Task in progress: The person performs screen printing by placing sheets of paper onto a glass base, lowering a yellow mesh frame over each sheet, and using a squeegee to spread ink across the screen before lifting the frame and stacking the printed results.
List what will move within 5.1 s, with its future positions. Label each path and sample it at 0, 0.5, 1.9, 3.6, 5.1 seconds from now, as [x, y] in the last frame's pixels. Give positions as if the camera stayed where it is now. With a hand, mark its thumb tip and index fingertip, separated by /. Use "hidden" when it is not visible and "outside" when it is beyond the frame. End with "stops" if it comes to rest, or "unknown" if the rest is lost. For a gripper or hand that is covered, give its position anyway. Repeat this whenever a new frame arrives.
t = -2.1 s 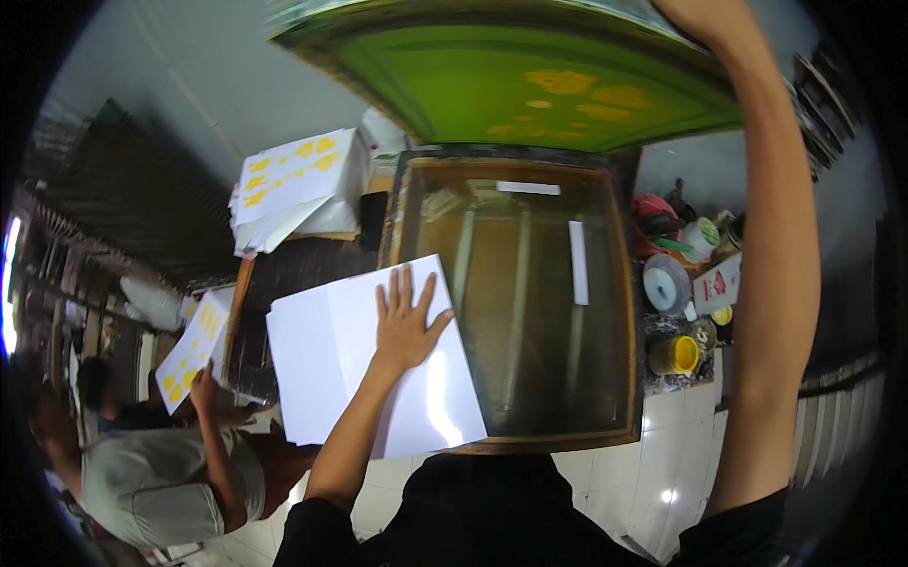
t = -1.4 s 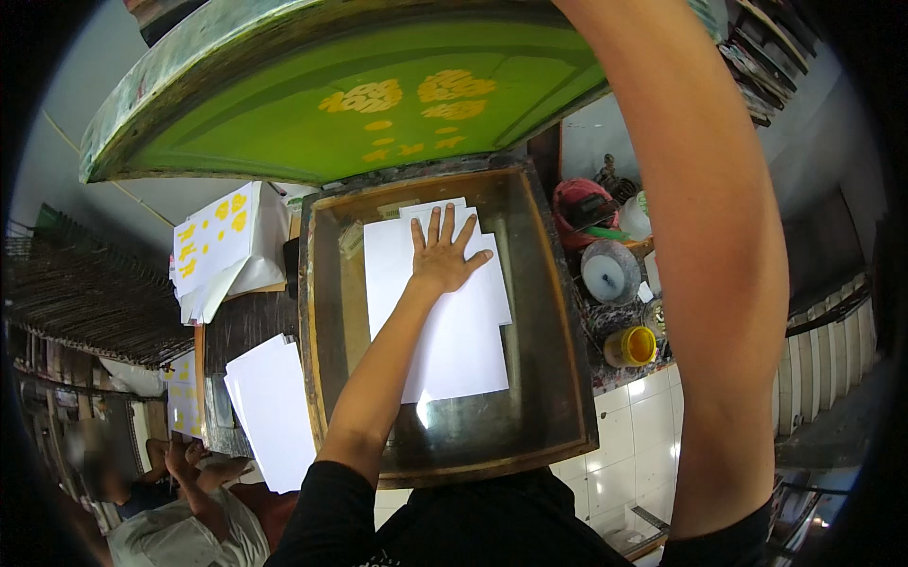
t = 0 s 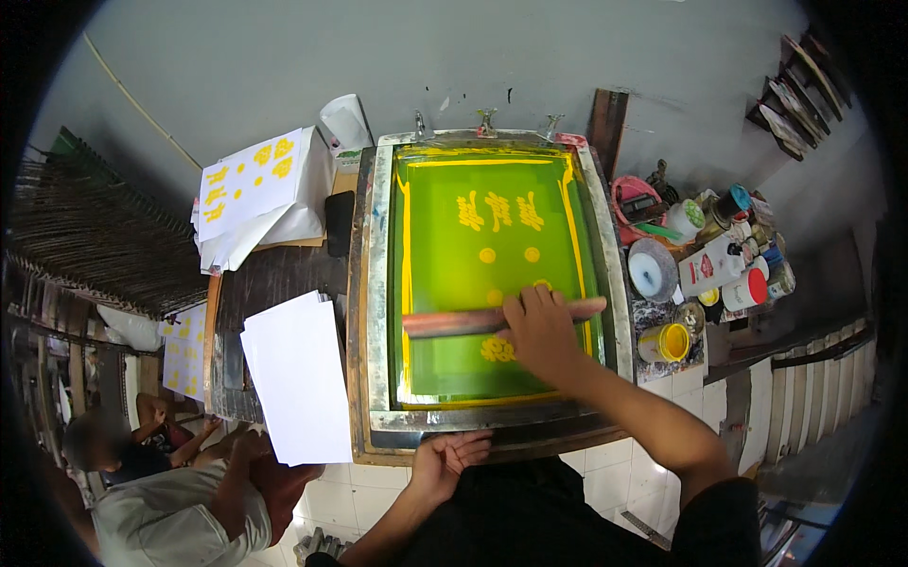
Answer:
green mesh screen printing frame: [490, 276] [486, 281] [507, 291] [522, 90] [549, 81]
wooden squeegee: [504, 318] [491, 168] [526, 378] hidden hidden
white paper sheet: [298, 380] [298, 380] [298, 380] [317, 393] [503, 282]
left hand: [457, 436]/[477, 430] [450, 450]/[478, 447] [442, 436]/[472, 425] [369, 463]/[366, 437] [565, 187]/[537, 153]
right hand: [503, 333]/[511, 310] [491, 188]/[495, 160] [535, 382]/[548, 363] outside outside

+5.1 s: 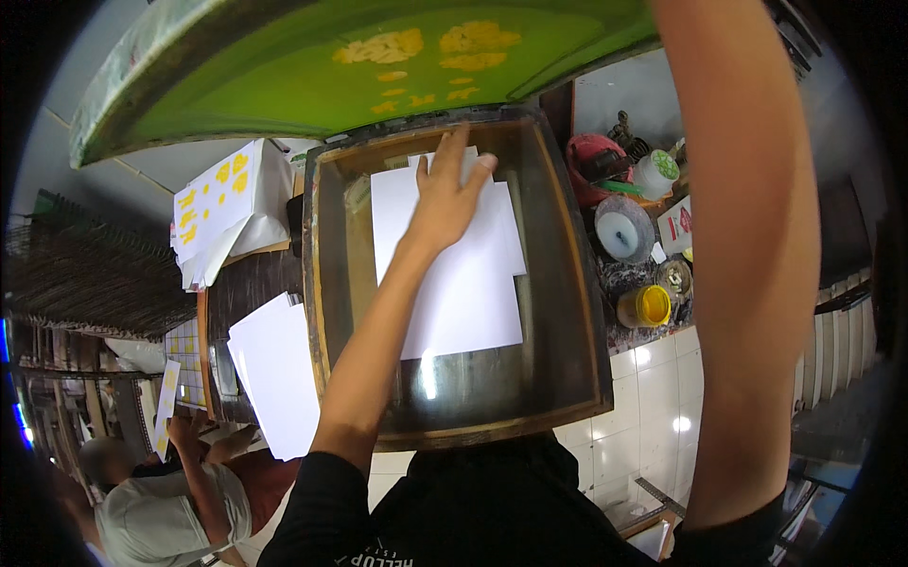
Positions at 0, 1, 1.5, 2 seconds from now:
green mesh screen printing frame: [390, 57] [445, 262] stops
wooden squeegee: hidden [458, 353] [438, 203] [429, 126]
left hand: [489, 155]/[465, 125] [415, 414]/[433, 403] [411, 431]/[434, 436] [413, 432]/[432, 436]
right hand: outside [458, 369]/[459, 340] [441, 216]/[441, 191] [428, 133]/[432, 112]

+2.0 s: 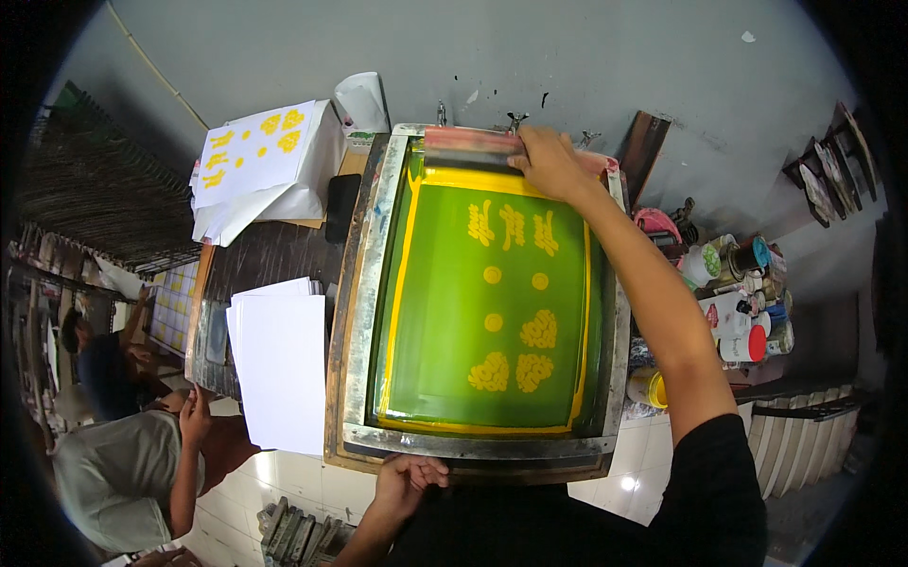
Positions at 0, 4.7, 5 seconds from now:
green mesh screen printing frame: [488, 291] [554, 328] [492, 315]
wooden squeegee: [515, 153] [613, 200] [489, 394]
left hand: [414, 458]/[434, 466] [415, 429]/[457, 375] [428, 442]/[447, 439]
right hand: [512, 160]/[522, 140] [661, 265]/[685, 223] [491, 413]/[503, 381]

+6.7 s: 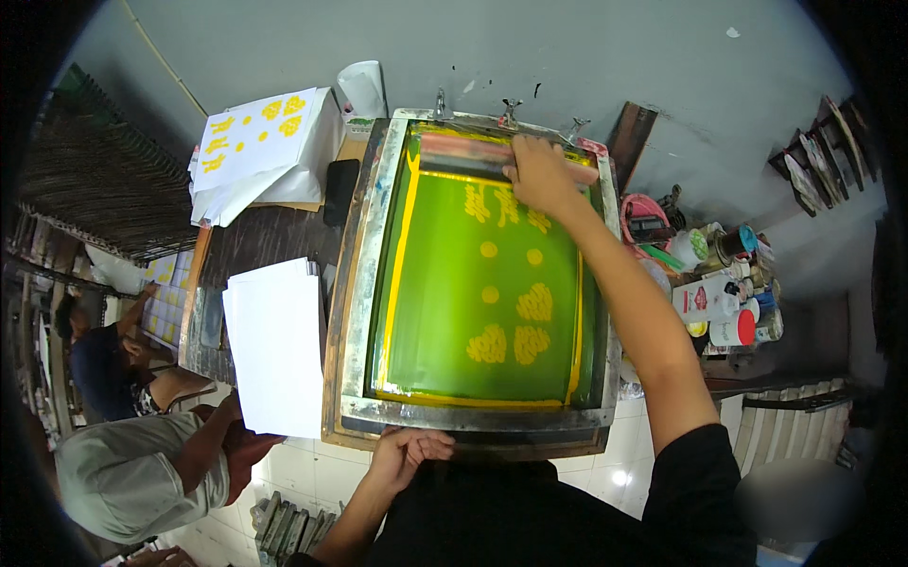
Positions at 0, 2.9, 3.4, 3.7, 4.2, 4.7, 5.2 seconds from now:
green mesh screen printing frame: [490, 269] hidden [578, 71] [578, 66] [620, 131] [492, 288] [490, 274]
wooden squeegee: [508, 162] hidden hidden hidden outside [487, 368] [491, 343]
white paper sheet: [274, 349] [366, 361] [442, 305] [482, 276] [533, 302] hidden hidden
left hand: [419, 429]/[441, 435] [412, 358]/[396, 314] unknown

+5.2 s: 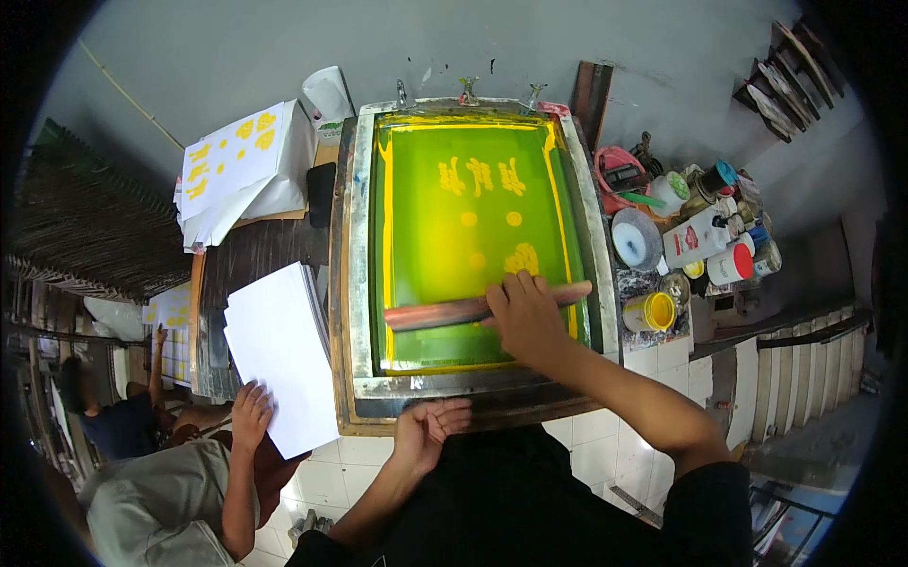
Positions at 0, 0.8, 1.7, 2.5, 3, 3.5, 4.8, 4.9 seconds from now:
green mesh screen printing frame: [477, 244] [475, 245] [477, 244] [502, 33] [501, 35] [501, 37] [502, 23] [502, 22]
wooden squeegee: [488, 308] [473, 120] [496, 317] hidden hidden hidden hidden hidden
white paper sheet: hidden hidden hidden [420, 285] [253, 360] [219, 363] hidden hidden
white paper sheet: [279, 359] [279, 359] [279, 359] [279, 359] [279, 359] [287, 351] [472, 245] [476, 243]
left hand: [435, 402]/[459, 401] [429, 418]/[457, 420] [431, 399]/[449, 402] [360, 323]/[325, 304] [267, 378]/[239, 353] [327, 410]/[328, 392] [533, 192]/[511, 157] [544, 182]/[517, 147]
right hand: [486, 323]/[494, 298] [471, 131]/[479, 111] [494, 323]/[503, 301] outside unknown

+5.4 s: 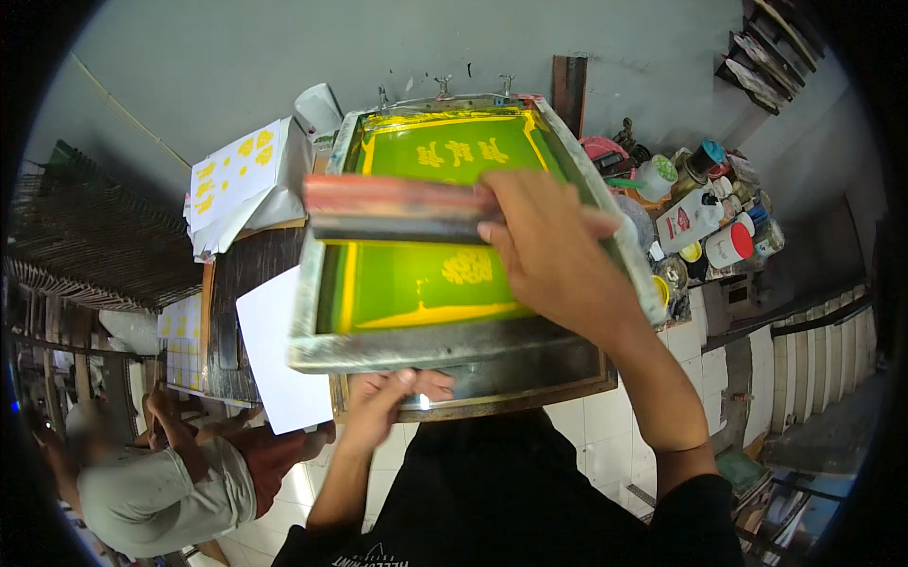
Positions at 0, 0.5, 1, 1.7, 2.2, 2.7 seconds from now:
green mesh screen printing frame: [461, 220] [461, 238] [463, 244] [461, 241] stops
wooden squeegee: [461, 210] [472, 329] [460, 195] [448, 113] [458, 178] [482, 327]
left hand: [409, 373]/[429, 366] [424, 388]/[445, 380] [423, 406]/[450, 403] [424, 410]/[436, 418] [422, 397]/[444, 397] [408, 388]/[436, 375]
right hand: [487, 240]/[494, 199] [474, 344]/[476, 318] [464, 208]/[463, 183] [445, 119]/[448, 106] [460, 184]/[461, 165] [486, 334]/[487, 314]

